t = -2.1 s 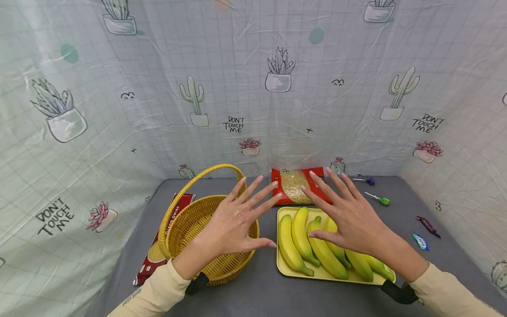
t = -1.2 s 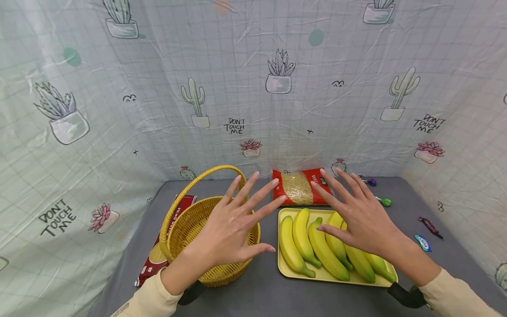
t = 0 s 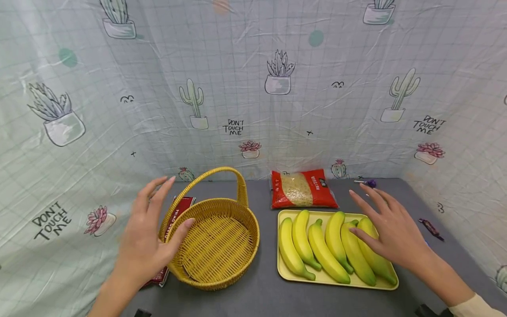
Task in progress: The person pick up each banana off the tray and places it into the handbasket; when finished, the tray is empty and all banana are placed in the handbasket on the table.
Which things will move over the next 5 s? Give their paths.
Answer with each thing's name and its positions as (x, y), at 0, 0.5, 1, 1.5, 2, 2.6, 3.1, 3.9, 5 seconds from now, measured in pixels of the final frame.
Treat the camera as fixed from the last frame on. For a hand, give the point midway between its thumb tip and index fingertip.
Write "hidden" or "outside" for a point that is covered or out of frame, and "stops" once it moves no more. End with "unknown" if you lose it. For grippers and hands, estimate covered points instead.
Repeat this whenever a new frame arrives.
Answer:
yellow banana: (372, 251) (372, 251) (372, 251) (372, 251) (363, 242) (366, 242) (371, 237) (355, 222) (319, 207)
left hand: (183, 202) (168, 213) (165, 222) (165, 227) stops
right hand: (347, 212) (351, 226) (357, 232) (360, 240) (361, 241) (364, 240) (368, 235) (355, 221) (315, 206)

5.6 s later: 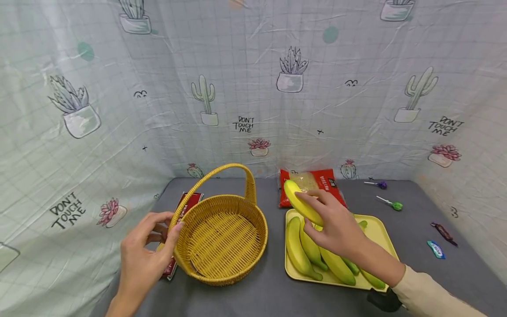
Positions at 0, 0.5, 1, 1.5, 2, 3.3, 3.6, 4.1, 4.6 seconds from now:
yellow banana: (306, 207) (272, 215) (245, 215) (219, 227) (207, 242) (219, 254) stops
right hand: (299, 209) (266, 217) (237, 218) (211, 230) (198, 245) (245, 237) (260, 234) (294, 220) (318, 218)

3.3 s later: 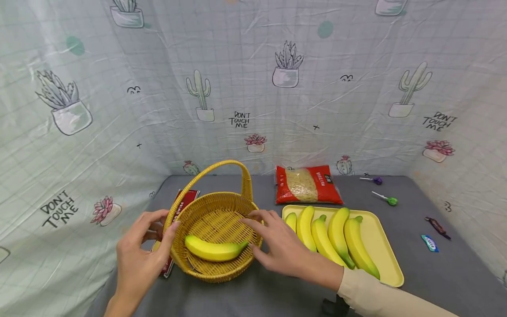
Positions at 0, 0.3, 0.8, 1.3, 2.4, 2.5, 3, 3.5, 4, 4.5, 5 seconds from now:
yellow banana: (358, 248) (358, 248) (358, 248) (358, 248) (358, 248) (358, 248) (358, 248) (353, 240) (354, 240) (356, 238) (352, 232)
right hand: (242, 234) (256, 231) (291, 216) (314, 214) (349, 222) (348, 223) (349, 229) (350, 232) (352, 234) (355, 232) (351, 226)

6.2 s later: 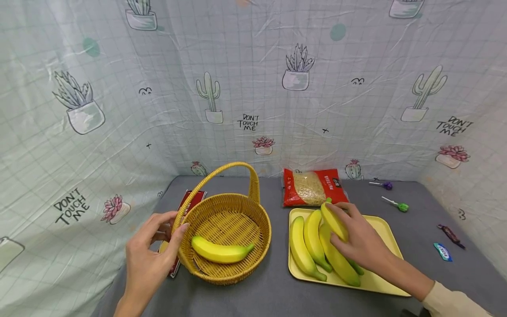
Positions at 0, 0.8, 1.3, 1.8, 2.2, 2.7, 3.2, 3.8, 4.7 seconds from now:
yellow banana: (337, 225) (305, 220) (290, 221) (271, 224) (252, 220) (237, 216) (219, 223) (216, 236) (232, 223)
right hand: (327, 219) (296, 215) (279, 218) (261, 221) (242, 218) (226, 215) (208, 224) (203, 230) (243, 223)

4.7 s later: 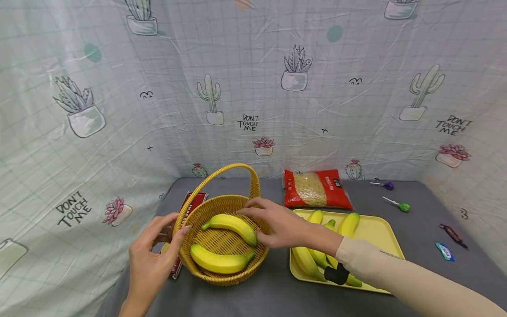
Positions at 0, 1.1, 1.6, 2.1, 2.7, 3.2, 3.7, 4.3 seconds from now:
yellow banana: (346, 232) (346, 232) (346, 232) (346, 232) (348, 241) (360, 242) (362, 241) (363, 233)
right hand: (243, 224) (311, 206) (331, 214) (342, 225) (345, 231) (354, 237) (358, 236) (359, 229)

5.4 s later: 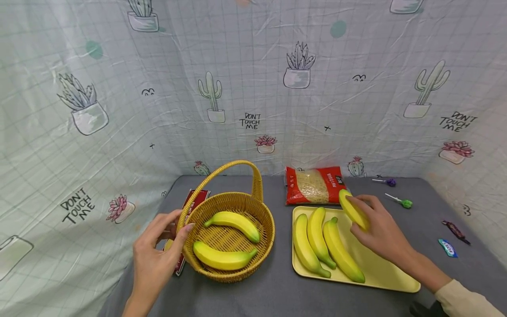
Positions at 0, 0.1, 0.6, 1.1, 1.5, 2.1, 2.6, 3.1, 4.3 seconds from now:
yellow banana: (356, 213) (354, 212) (341, 209) (326, 212) (310, 213) (274, 220) (247, 220) (228, 231) (224, 243)
right hand: (349, 211) (348, 211) (334, 208) (318, 211) (303, 213) (267, 221) (238, 221) (219, 233) (215, 240)

